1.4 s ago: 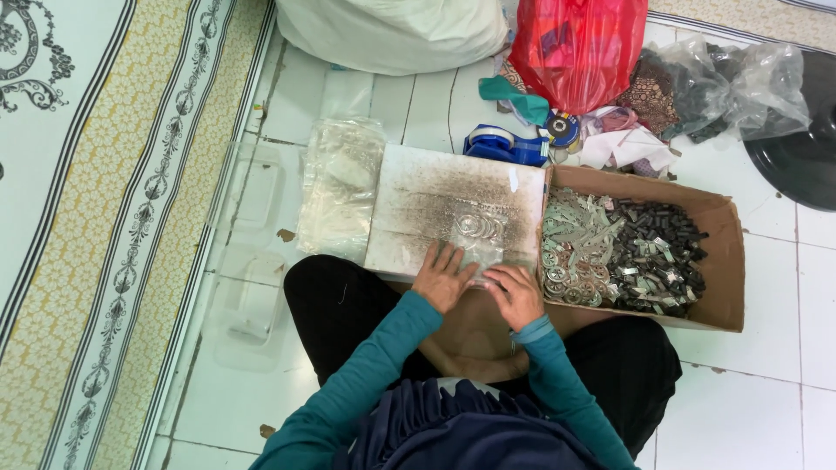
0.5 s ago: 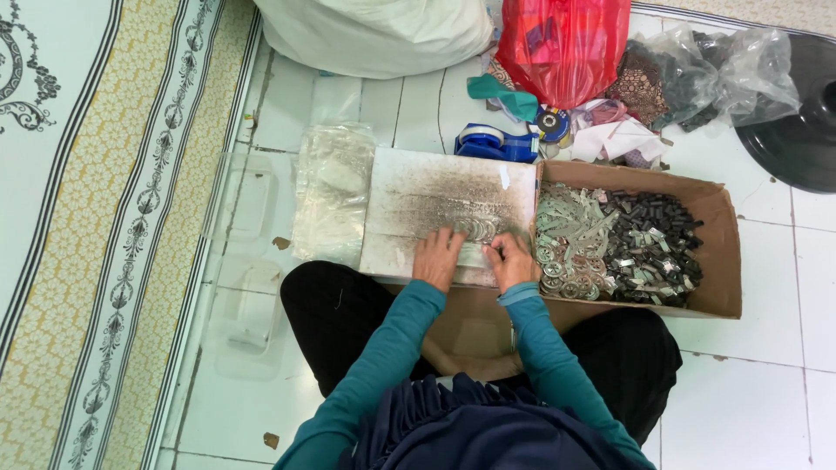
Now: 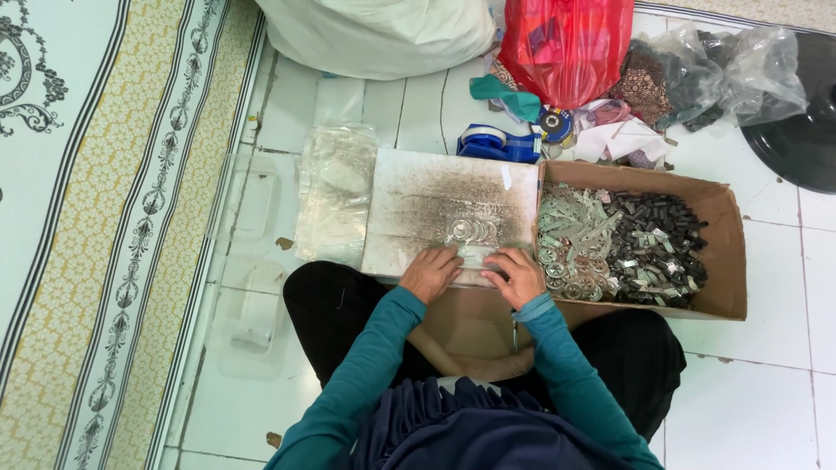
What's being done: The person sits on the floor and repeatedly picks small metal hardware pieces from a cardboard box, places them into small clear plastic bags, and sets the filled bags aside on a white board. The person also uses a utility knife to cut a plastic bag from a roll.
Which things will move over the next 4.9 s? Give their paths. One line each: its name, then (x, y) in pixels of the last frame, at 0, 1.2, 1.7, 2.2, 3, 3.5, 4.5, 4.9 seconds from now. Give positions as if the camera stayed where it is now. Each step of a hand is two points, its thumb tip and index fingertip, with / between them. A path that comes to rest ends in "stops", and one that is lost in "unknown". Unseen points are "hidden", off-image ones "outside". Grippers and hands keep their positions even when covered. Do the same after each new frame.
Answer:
left hand: (461, 269)/(461, 262) (455, 256)/(455, 254) (450, 247)/(455, 245) (458, 246)/(454, 247) (453, 239)/(466, 243) (451, 238)/(464, 239) (437, 247)/(466, 238) (436, 249)/(465, 239)
right hand: (482, 272)/(486, 260) (488, 256)/(492, 254) (489, 250)/(491, 246) (490, 250)/(492, 246) (495, 230)/(499, 227) (534, 142)/(533, 139) (549, 141)/(545, 132) (542, 150)/(549, 134)

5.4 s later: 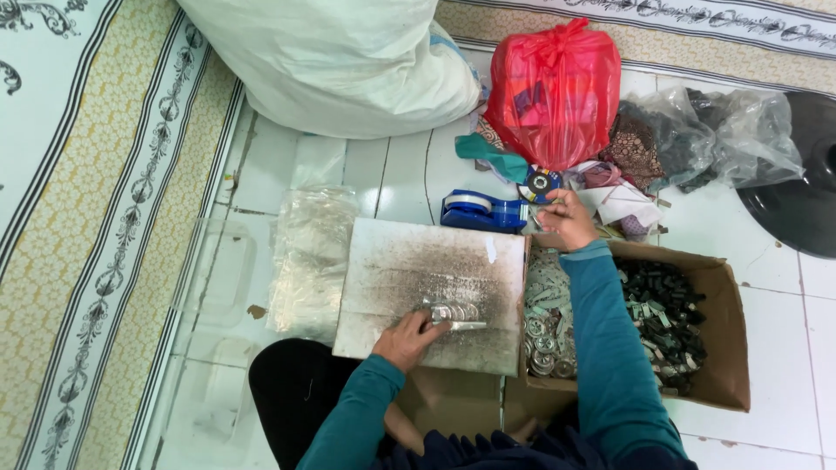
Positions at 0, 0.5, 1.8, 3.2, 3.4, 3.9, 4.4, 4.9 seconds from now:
clear plastic bag of metal rings: (457, 316) (449, 316) (450, 311) (204, 386) (216, 382) (214, 402) (210, 427) (207, 420)
strip of clear tape: (538, 215) (453, 310) hidden hidden hidden hidden hidden hidden
left hand: (428, 325)/(443, 326) (430, 329)/(438, 333) (437, 339)/(431, 340) (147, 420)/(153, 398) (202, 431)/(212, 411) (220, 423)/(225, 406) (169, 439)/(127, 436) (157, 441)/(154, 430)
right hand: (541, 214)/(548, 196) (470, 321)/(454, 309) (464, 318)/(458, 288) (218, 385)/(228, 377) (219, 386)/(229, 378) (207, 404)/(218, 400) (211, 429)/(217, 429) (225, 427)/(226, 423)

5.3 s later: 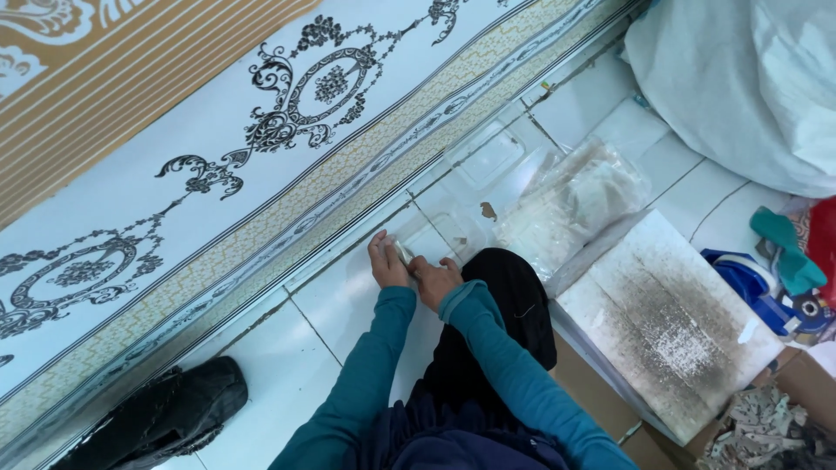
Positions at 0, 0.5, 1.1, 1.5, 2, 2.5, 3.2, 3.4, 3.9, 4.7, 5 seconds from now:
clear plastic bag of metal rings: (404, 253) (411, 260) (420, 268) stops
round metal ring: hidden hidden hidden hidden hidden (738, 442) (756, 424) (728, 363) (715, 337) (700, 335) (700, 335)
left hand: (384, 243)/(383, 234) (401, 234)/(389, 222) (729, 388)/(747, 395) (709, 435)/(722, 437) (685, 424)/(689, 423) (742, 440)/(744, 434) (767, 426)/(772, 418) (736, 366)/(739, 358) (723, 340)/(728, 328) (699, 424)/(709, 412) (722, 415)/(726, 405)
right hand: (418, 277)/(416, 272) (476, 263)/(473, 257) (743, 408)/(741, 398) (744, 458)/(743, 449) (708, 438)/(710, 427) (749, 456)/(752, 453) (774, 434)/(773, 432) (745, 372)/(748, 368) (734, 347)/(738, 344) (710, 426)/(718, 423) (737, 434)/(740, 431)

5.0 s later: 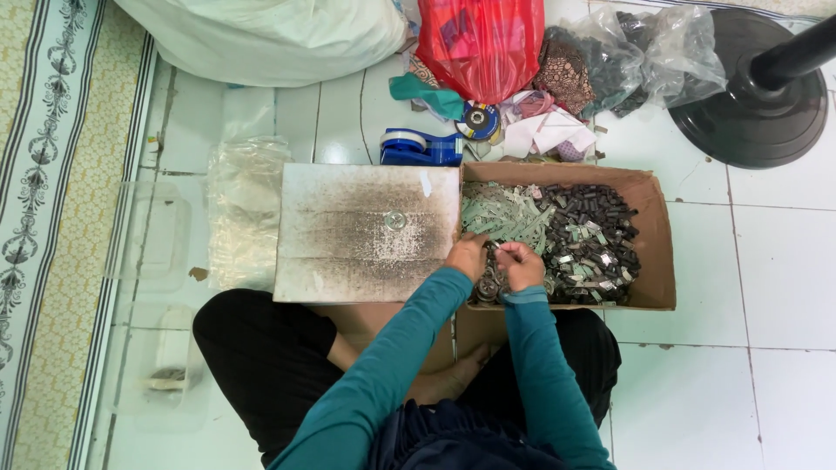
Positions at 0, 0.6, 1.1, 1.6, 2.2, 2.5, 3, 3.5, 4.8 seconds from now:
round metal ring: (492, 247) (412, 226) (407, 217) stops
round metal ring: hidden hidden hidden hidden (496, 252) (494, 254) (410, 236) stops
left hand: (484, 247)/(487, 235) (399, 241)/(401, 217) (481, 253)/(495, 239) (480, 266)/(478, 251) (486, 247)/(485, 244) (488, 255)/(487, 250) (403, 243)/(399, 240) (460, 243)/(463, 235) (418, 247)/(423, 236)
right hand: (497, 252)/(499, 248) (420, 222)/(420, 213) (502, 233)/(500, 225) (486, 248)/(485, 239) (501, 257)/(507, 251) (500, 256)/(506, 247) (414, 233)/(414, 224) (489, 231)/(488, 222) (433, 245)/(436, 239)

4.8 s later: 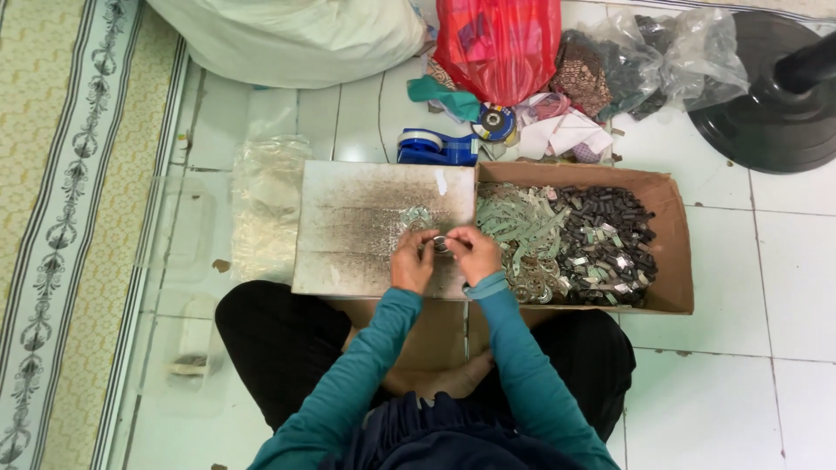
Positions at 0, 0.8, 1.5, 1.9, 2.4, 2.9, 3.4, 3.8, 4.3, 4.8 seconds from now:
round metal ring: (440, 243) (402, 230) stops
round metal ring: hidden hidden hidden hidden (491, 243) (423, 224) stops
round metal ring: hidden hidden hidden hidden hidden hidden hidden hidden (498, 246) (413, 238)
left hand: (431, 242)/(436, 232) (504, 253)/(505, 256) (489, 247)/(490, 250) (489, 244)/(495, 239) (484, 239)/(485, 234) (412, 231)/(408, 220) (500, 257)/(501, 259) (495, 251)/(498, 262) (491, 252)/(499, 237) (401, 247)/(400, 228)
right hand: (446, 242)/(449, 235) (507, 242)/(506, 234) (492, 255)/(495, 237) (519, 261)/(514, 256) (502, 244)/(502, 238) (440, 217)/(437, 211) (514, 253)/(512, 248) (509, 272)/(512, 255) (502, 252)/(505, 245) (421, 236)/(421, 230)

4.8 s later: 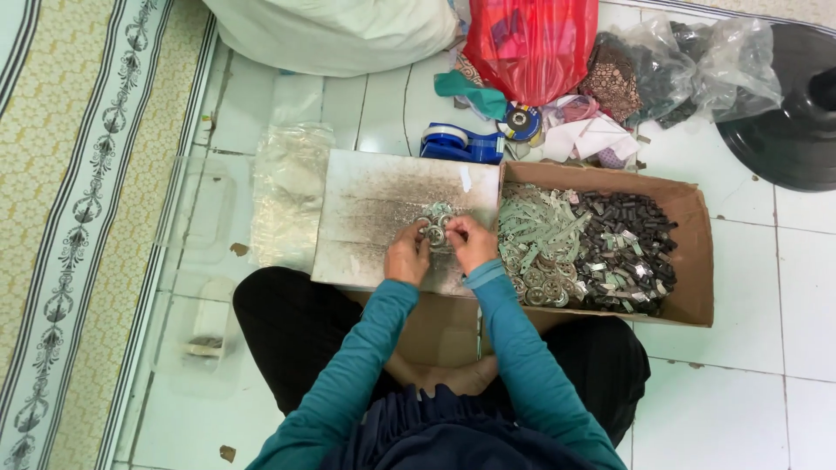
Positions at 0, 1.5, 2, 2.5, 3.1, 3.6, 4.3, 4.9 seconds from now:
round metal ring: hidden (530, 272) (533, 264) (453, 229) (434, 223) stops
round metal ring: hidden hidden hidden hidden hidden hidden (469, 239) (447, 239)
left hand: (425, 241)/(425, 223) (521, 266)/(520, 260) (523, 263)/(525, 252) (446, 231)/(442, 226) (523, 254)/(535, 249) (518, 266)/(514, 254) (461, 243)/(471, 226) (513, 258)/(533, 250)
right hand: (445, 232)/(446, 226) (526, 276)/(532, 271) (540, 263)/(545, 261) (460, 224)/(461, 218) (541, 259)/(544, 250) (528, 271)/(528, 257) (475, 237)/(479, 231) (537, 245)/(539, 238)

